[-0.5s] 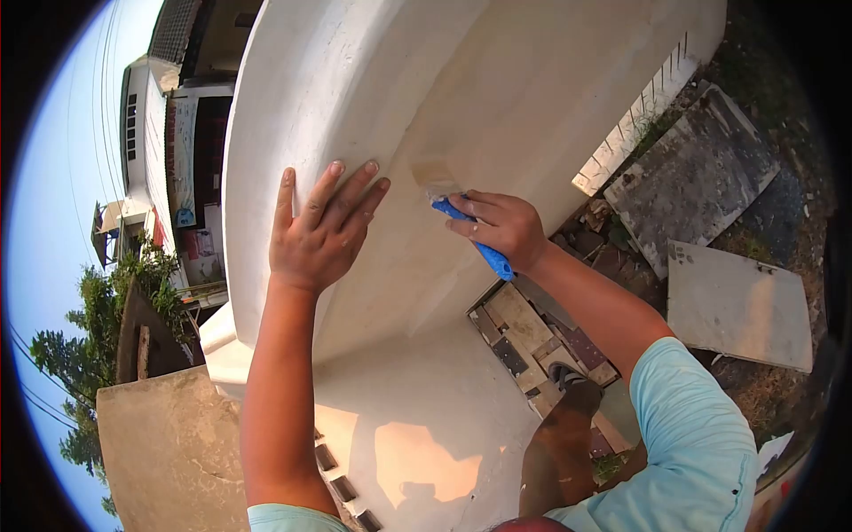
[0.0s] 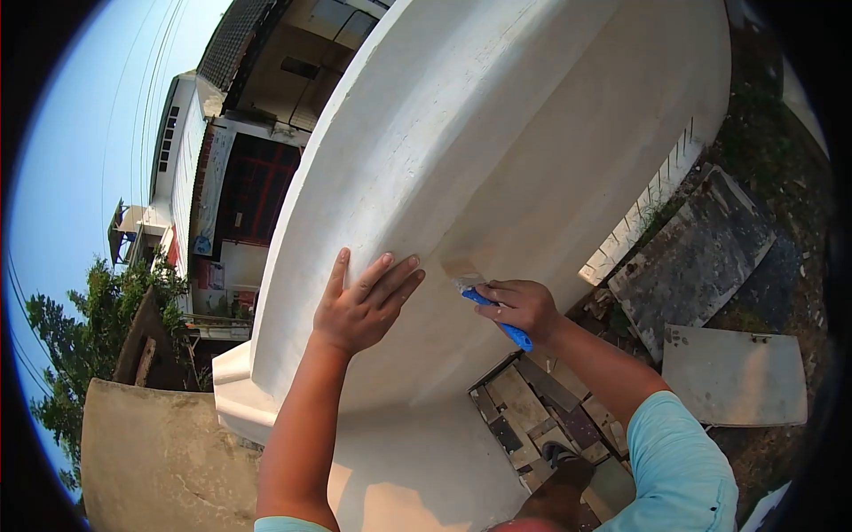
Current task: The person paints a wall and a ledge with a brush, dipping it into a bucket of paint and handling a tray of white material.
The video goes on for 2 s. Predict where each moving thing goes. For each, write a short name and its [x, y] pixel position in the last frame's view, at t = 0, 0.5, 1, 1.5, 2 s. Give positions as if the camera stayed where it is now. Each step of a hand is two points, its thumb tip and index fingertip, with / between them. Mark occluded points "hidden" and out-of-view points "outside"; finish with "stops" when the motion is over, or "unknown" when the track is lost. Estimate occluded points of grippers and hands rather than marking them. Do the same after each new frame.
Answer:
blue-handled paintbrush: [485, 302] [498, 290] [521, 251] [544, 229] [503, 295]
right hand: [498, 293]/[490, 293] [508, 297]/[501, 295] [520, 261]/[516, 256] [543, 238]/[542, 234] [513, 296]/[507, 294]

